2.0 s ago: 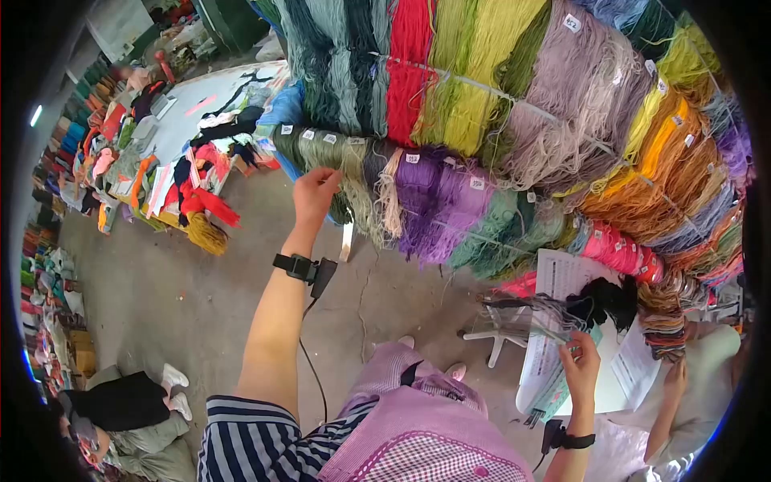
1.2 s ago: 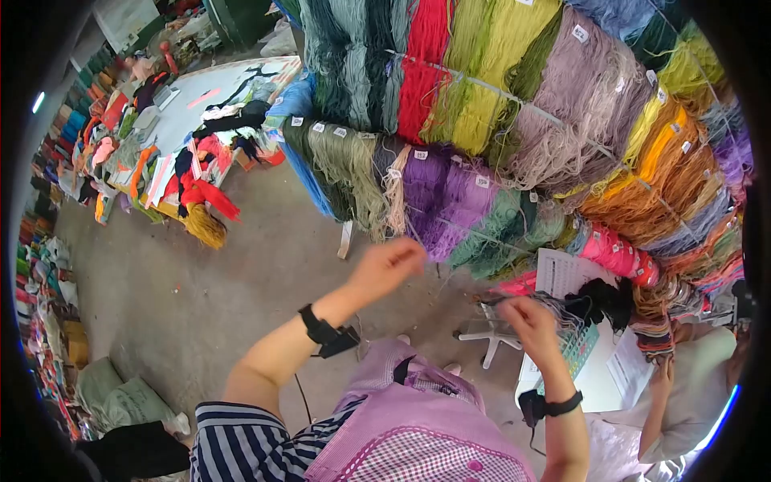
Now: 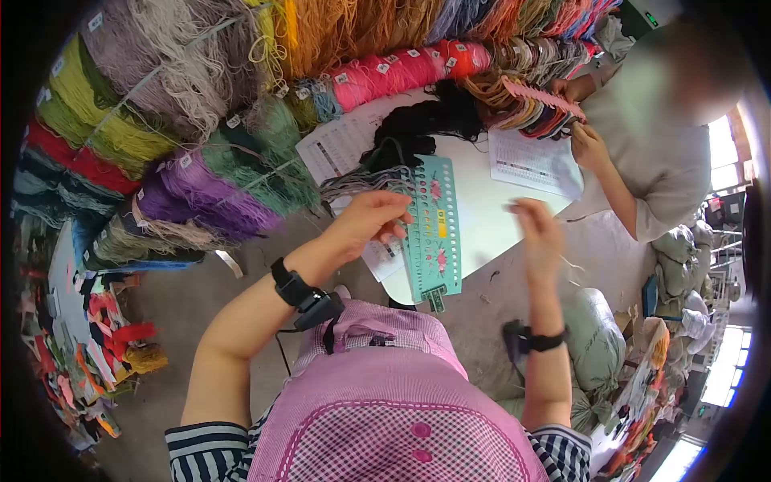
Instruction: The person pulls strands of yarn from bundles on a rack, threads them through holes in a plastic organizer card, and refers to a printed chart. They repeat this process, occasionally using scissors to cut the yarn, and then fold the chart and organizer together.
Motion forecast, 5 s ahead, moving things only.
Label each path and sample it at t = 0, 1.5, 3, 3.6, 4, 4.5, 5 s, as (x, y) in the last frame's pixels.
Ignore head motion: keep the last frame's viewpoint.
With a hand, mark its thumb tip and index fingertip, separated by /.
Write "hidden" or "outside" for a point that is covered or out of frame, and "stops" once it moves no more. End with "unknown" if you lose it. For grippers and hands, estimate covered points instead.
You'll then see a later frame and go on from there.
teal yarn organizer card: (432, 227) (434, 237) (438, 239) (439, 232) (425, 230) (416, 237) (412, 223)
printed chart with panda picture: (343, 145) (343, 145) (337, 155) (342, 113) (336, 110) stops
binder clip: (435, 299) (440, 305) (454, 310) (448, 306) (439, 300) stops
pale green yarn strand: (464, 211) (426, 217) (337, 215) (337, 215) (337, 215) hidden hidden
left hand: (403, 207)/(410, 204) (440, 220)/(438, 225) (325, 177)/(324, 176) (313, 133)/(307, 131) (284, 181)/(278, 177) (157, 234)/(153, 228) (131, 226)/(129, 231)
right hand: (520, 211)/(517, 206) (426, 230)/(445, 194) (429, 245)/(460, 204) (431, 233)/(461, 195) (420, 232)/(429, 194) (417, 219)/(418, 194) (325, 235)/(318, 222)

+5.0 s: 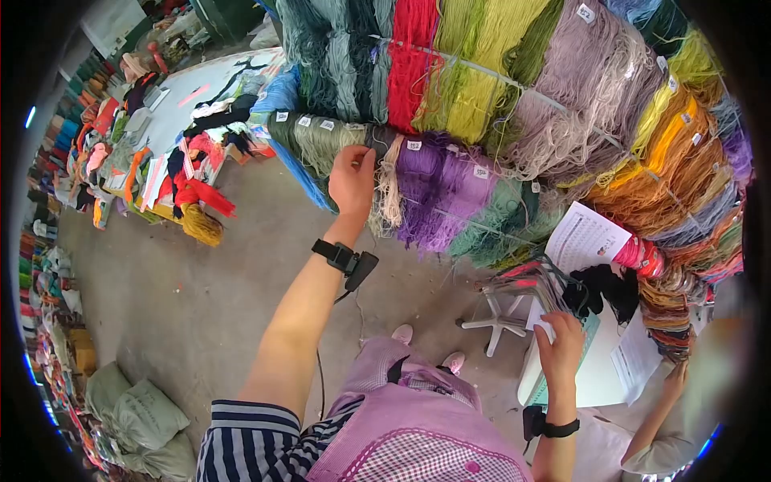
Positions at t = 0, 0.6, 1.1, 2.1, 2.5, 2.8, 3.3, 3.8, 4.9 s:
dark gray yarn strand: (375, 151) (442, 261) (574, 344) (560, 346) (564, 346) (558, 340) (558, 346) (542, 335) (553, 341)
dark gray yarn strand: hidden hidden hidden hidden hidden hidden hidden (373, 167) (575, 351)
left hand: (373, 154)/(363, 154) (426, 252)/(431, 253) (458, 249)/(455, 247) (551, 348)/(550, 344) (560, 344)/(558, 341) (550, 328)/(550, 332) (552, 357)/(547, 347) (370, 173)/(356, 165) (497, 295)/(492, 291)
right hand: (541, 330)/(548, 320) (469, 273)/(466, 265) (632, 382)/(631, 385) (565, 352)/(565, 349) (560, 355)/(567, 344) (558, 354)/(563, 344) (558, 344)/(565, 339) (552, 351)/(559, 344) (618, 370)/(616, 372)

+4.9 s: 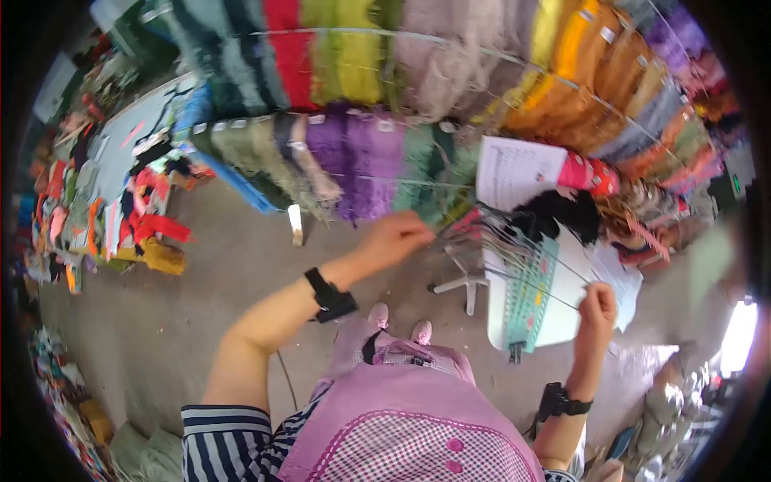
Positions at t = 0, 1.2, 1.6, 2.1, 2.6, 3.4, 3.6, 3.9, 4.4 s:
dark gray yarn strand: (530, 277) (532, 310) (526, 283) (528, 282) (533, 282) (504, 277) (505, 276) (505, 277) hidden
dark gray yarn strand: hidden hidden hidden hidden hidden (289, 142) (284, 148) (280, 149) (434, 247)
left hand: (428, 238)/(423, 235) (521, 278)/(520, 277) (529, 277)/(527, 283) (524, 276)/(522, 277) (534, 302)/(531, 298) (290, 146)/(286, 150) (280, 152)/(281, 154) (275, 153)/(278, 157) (475, 281)/(481, 274)
right hand: (589, 288)/(587, 291) (579, 300)/(583, 290) (531, 283)/(534, 279) (529, 289)/(535, 281) (530, 282)/(541, 269) (521, 291)/(530, 280) (521, 292)/(530, 281) (521, 291)/(530, 282) (472, 258)/(462, 255)

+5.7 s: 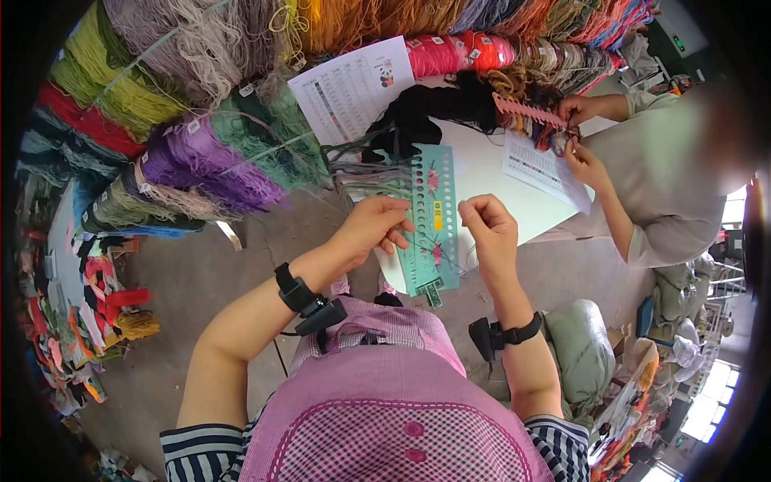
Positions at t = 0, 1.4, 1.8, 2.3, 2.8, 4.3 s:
binder clip: (431, 293) (438, 295) (435, 298) (435, 298) (434, 300) (467, 319)
dark gray yarn strand: (431, 249) (418, 211) (426, 207) (380, 216) hidden hidden
left hand: (406, 212)/(410, 207) (390, 185)/(404, 185) (417, 211)/(403, 204) (215, 161)/(223, 166) (369, 179)/(374, 176) (398, 169)/(399, 167)
right hand: (468, 207)/(469, 212) (428, 225)/(437, 207) (423, 228)/(441, 197) (419, 226)/(434, 200) (435, 225)/(460, 187) (471, 323)/(467, 318)

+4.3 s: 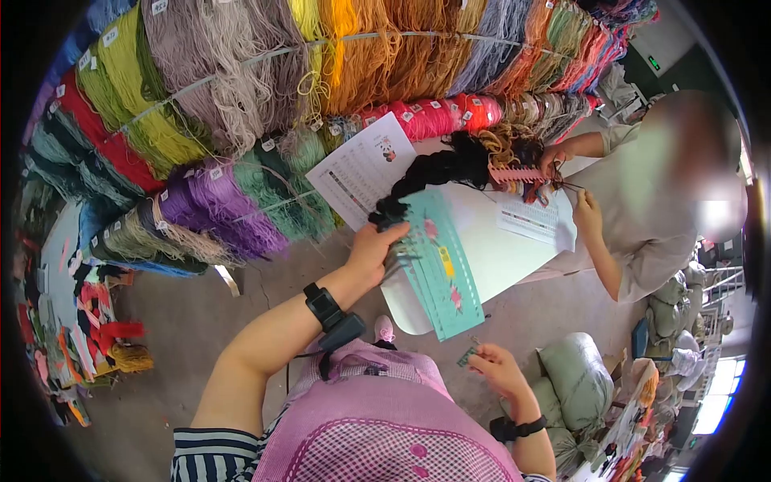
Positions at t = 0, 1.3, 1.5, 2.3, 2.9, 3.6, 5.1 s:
teal yarn organizer card: (438, 264) (405, 294) (403, 295) (430, 263) (441, 263) stops
binder clip: (467, 355) (437, 235) (438, 234) (439, 185) stops
left hand: (407, 226)/(407, 224) (408, 251)/(410, 246) (409, 252)/(410, 249) (384, 203)/(376, 189) (382, 263)/(393, 252) (320, 247)/(324, 245) (317, 246)/(319, 245)
right hand: (472, 358)/(468, 354) (449, 235)/(446, 221) (448, 242)/(440, 227) (442, 257)/(445, 248) (461, 244)/(475, 232) (481, 114)/(481, 114) (476, 115)/(474, 108)

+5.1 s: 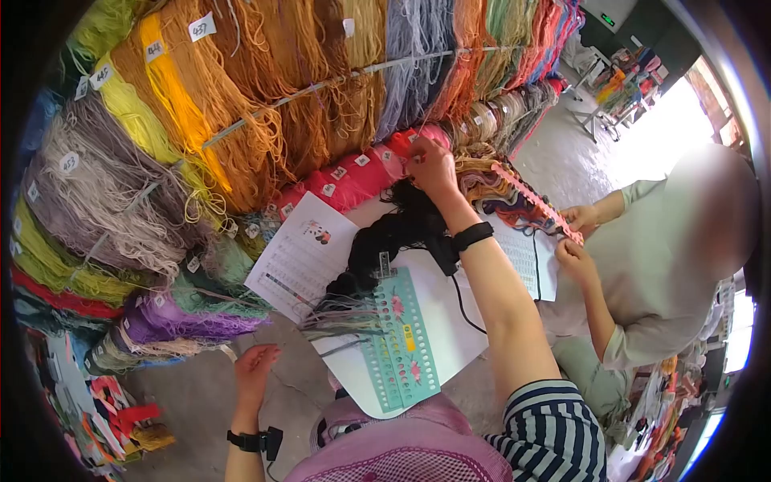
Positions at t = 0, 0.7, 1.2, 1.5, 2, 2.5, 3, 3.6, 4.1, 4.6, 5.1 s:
red yarn strand: (412, 149) (407, 150) (405, 165) (412, 177) (469, 290) (432, 401) (418, 386) (424, 394) (374, 346) (384, 351) (373, 355)
left hand: (271, 351)/(274, 347) (267, 352)/(271, 349) (263, 356)/(267, 353) (266, 351)/(269, 348) (278, 324)/(283, 321) (414, 404)/(427, 384) (370, 376)/(376, 378) (378, 358)/(382, 347) (363, 356)/(370, 354) (367, 352)/(372, 351) (370, 367)/(373, 362)
right hand: (414, 157)/(411, 149) (409, 159)/(411, 153) (408, 174)/(415, 171) (420, 189)/(422, 190) (515, 399)/(517, 401) (436, 393)/(443, 388) (464, 398)/(461, 399) (531, 388)/(520, 394) (385, 350)/(384, 346) (375, 365)/(383, 346) (376, 364)/(390, 329)

